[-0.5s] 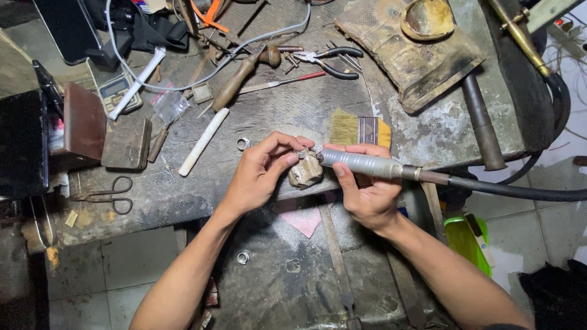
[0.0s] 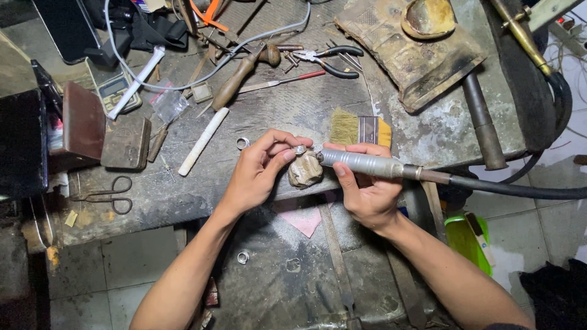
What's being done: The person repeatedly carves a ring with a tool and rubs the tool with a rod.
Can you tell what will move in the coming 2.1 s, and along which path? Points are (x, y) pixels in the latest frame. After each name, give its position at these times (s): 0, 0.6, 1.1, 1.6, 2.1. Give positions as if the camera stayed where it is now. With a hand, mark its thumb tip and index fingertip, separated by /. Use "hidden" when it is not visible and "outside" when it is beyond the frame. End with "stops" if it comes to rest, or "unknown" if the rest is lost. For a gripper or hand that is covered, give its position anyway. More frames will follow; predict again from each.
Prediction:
silver ring: (300, 150) (302, 153) (297, 157) (296, 162) (305, 176)
left hand: (293, 152)/(298, 144) (300, 157)/(303, 146) (307, 161)/(304, 148) (310, 173)/(296, 157) (312, 185)/(297, 156)

